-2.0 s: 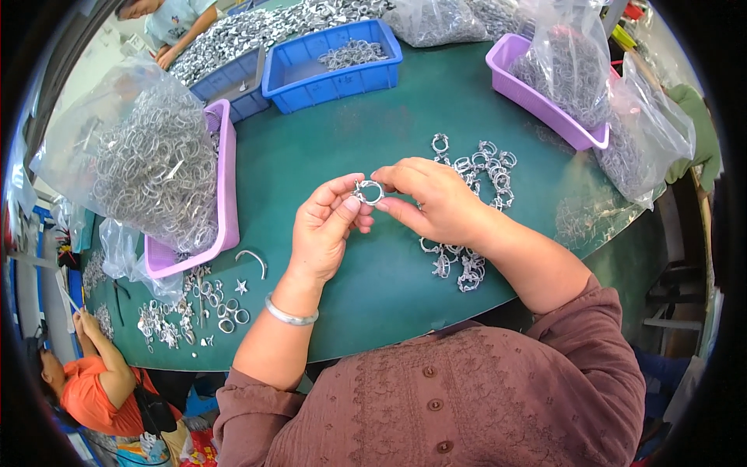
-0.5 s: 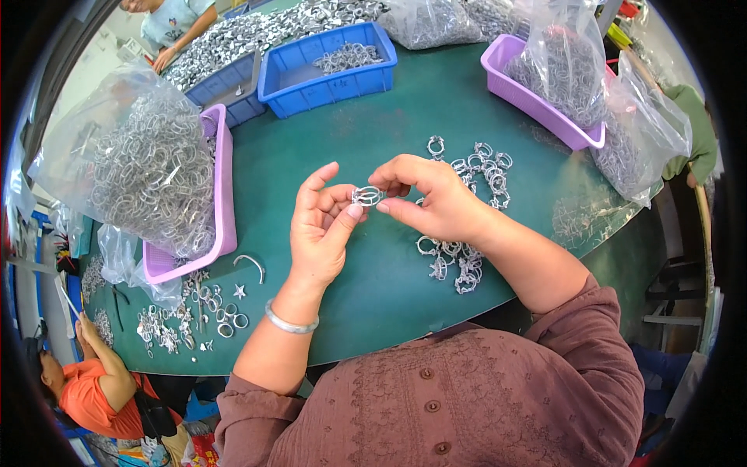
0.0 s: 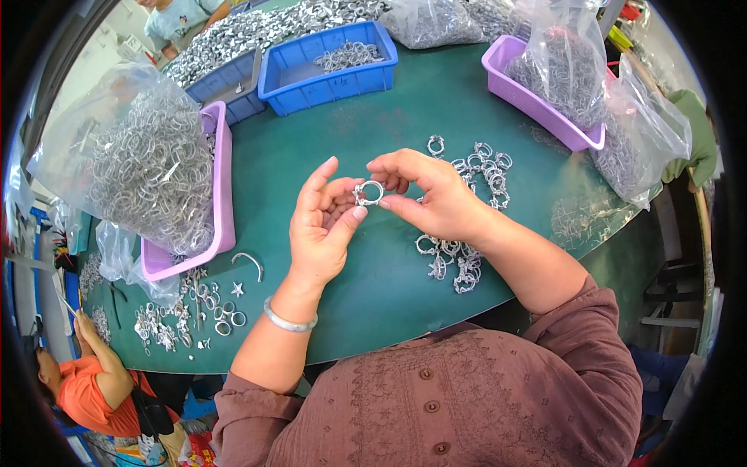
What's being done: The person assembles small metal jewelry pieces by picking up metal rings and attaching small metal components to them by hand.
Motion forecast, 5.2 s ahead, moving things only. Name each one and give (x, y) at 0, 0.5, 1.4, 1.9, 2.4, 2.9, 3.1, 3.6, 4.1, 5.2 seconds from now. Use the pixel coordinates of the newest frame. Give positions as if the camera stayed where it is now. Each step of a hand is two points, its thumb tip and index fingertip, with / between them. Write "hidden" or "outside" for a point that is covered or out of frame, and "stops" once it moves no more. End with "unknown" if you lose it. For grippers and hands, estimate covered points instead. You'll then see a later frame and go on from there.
silver ring with star charms: (369, 193) (370, 193) (368, 197) (369, 196) (368, 195) (368, 204) (369, 206) (356, 198) (342, 211) (351, 224)
silver ring with star charms: (435, 145) (435, 145) (435, 145) (435, 145) (435, 145) (435, 145) (435, 145) (434, 145) (433, 146) (363, 198)
left hand: (360, 211)/(333, 160) (359, 210)/(339, 162) (355, 200)/(356, 188) (358, 208)/(349, 175) (362, 212)/(338, 163) (370, 221)/(343, 165) (371, 221)/(345, 167) (362, 213)/(341, 166) (328, 195)/(346, 187) (342, 200)/(356, 180)
right hand: (385, 200)/(374, 168) (383, 202)/(377, 182) (384, 207)/(376, 183) (386, 203)/(374, 167) (388, 204)/(372, 164) (386, 212)/(366, 174) (386, 212)/(366, 174) (408, 163)/(398, 142) (454, 153)/(428, 132) (383, 216)/(377, 180)

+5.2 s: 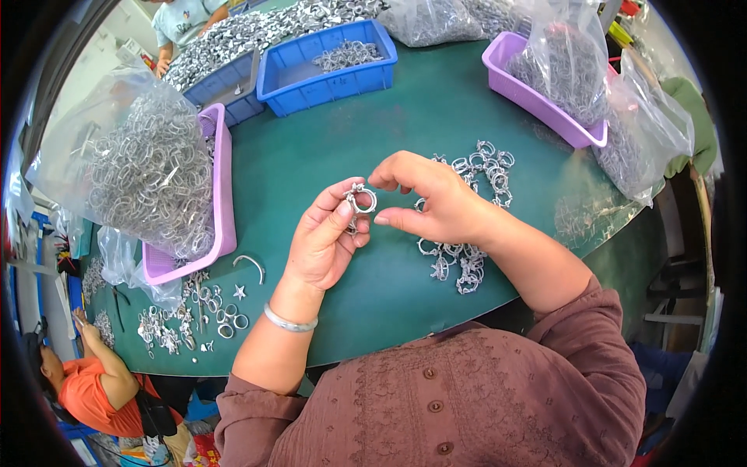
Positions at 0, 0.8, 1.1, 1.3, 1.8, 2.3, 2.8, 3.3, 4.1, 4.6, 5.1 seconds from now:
silver ring with star charms: (351, 225) (341, 217) (343, 222) (341, 221) (341, 225) (343, 227) (344, 230) (334, 217) (362, 203) (368, 211) (370, 209)
silver ring with star charms: (363, 198) (367, 201) (371, 201) (371, 200) (371, 202) (373, 205) (374, 209) (376, 177) hidden hidden hidden
left hand: (343, 201)/(356, 181) (366, 218)/(361, 190) (370, 219)/(363, 193) (369, 219)/(362, 192) (373, 218)/(359, 202) (378, 219)/(357, 208) (383, 220)/(357, 214) (357, 203)/(350, 189) (342, 201)/(357, 167) (351, 205)/(360, 169) (369, 222)/(346, 160)
right hand: (384, 217)/(377, 181) (383, 214)/(374, 185) (386, 212)/(376, 187) (384, 212)/(373, 186) (389, 207)/(369, 192) (391, 203)/(366, 193) (393, 204)/(365, 197) (384, 173)/(367, 170) (389, 191)/(379, 176) (385, 204)/(378, 195) (390, 206)/(379, 197)

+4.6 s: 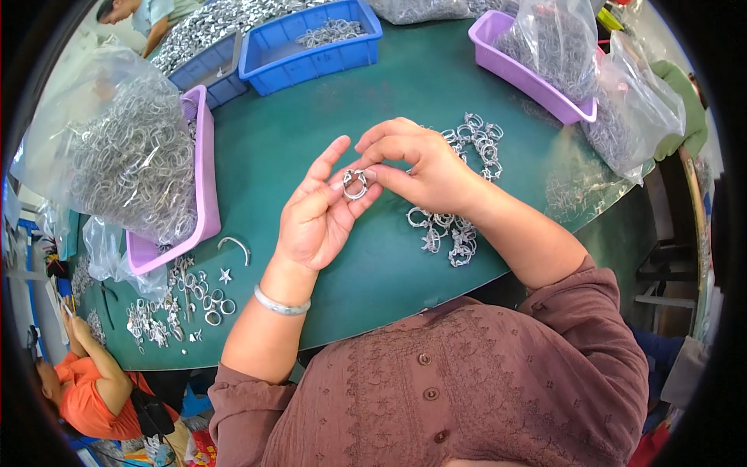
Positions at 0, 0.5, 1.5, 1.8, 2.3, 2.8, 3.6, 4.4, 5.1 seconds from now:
silver ring with star charms: (355, 183) (357, 180) (339, 200) (343, 197) (345, 203) (336, 195) hidden hidden hidden
silver ring with star charms: hidden hidden hidden (385, 163) (375, 181) (368, 172) stops
left hand: (338, 178)/(346, 141) (357, 193)/(331, 132) (339, 179)/(349, 163) (371, 191)/(360, 160) (378, 199)/(367, 169) (362, 187)/(356, 157) (351, 178)/(350, 154) stops
right hand: (373, 176)/(366, 167) (378, 176)/(367, 167) (413, 171)/(411, 167) (392, 158)/(394, 161) (375, 175)/(370, 176) (379, 169)/(379, 173) (382, 171)/(374, 160) stops

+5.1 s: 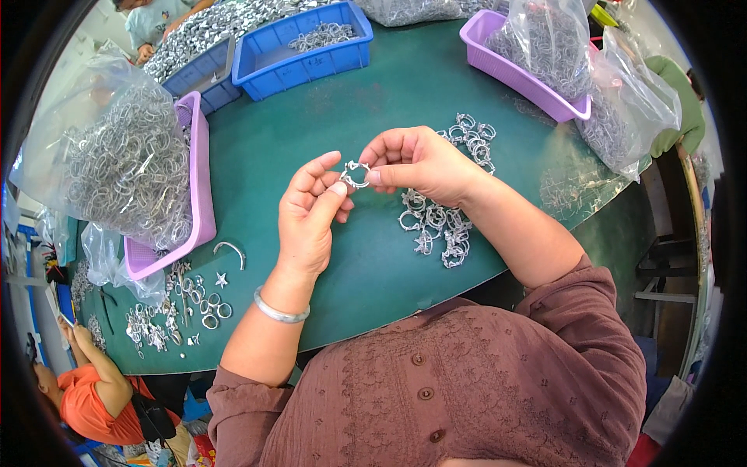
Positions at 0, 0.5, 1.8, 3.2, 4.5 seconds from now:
silver ring with star charms: (356, 175) (355, 180) (354, 169) (341, 199) (335, 200)
silver ring with star charms: hidden hidden hidden (406, 132) (353, 175)
left hand: (338, 179)/(342, 160) (339, 178)/(349, 188) (343, 183)/(346, 157) (324, 180)/(347, 164) (315, 167)/(348, 173)
right hand: (371, 175)/(363, 168) (371, 183)/(365, 172) (373, 175)/(366, 147) (415, 126)/(412, 120) (370, 188)/(369, 164)

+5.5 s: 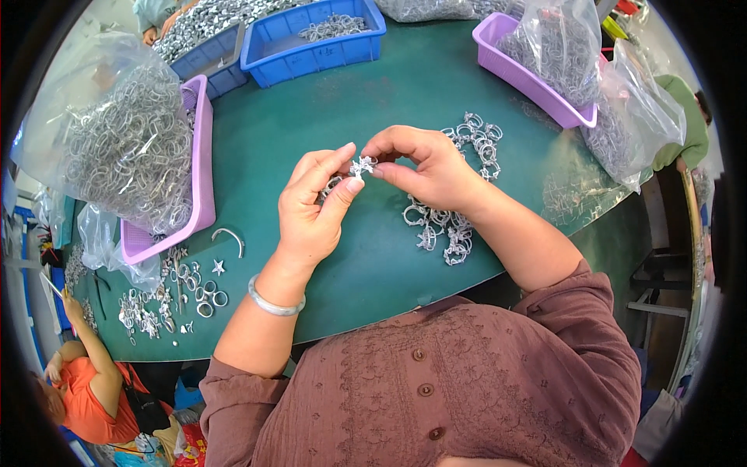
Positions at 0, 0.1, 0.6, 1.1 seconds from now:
right hand: (375, 170)/(369, 155) (376, 170)/(372, 153) (380, 175)/(374, 149) (379, 172)/(374, 138)

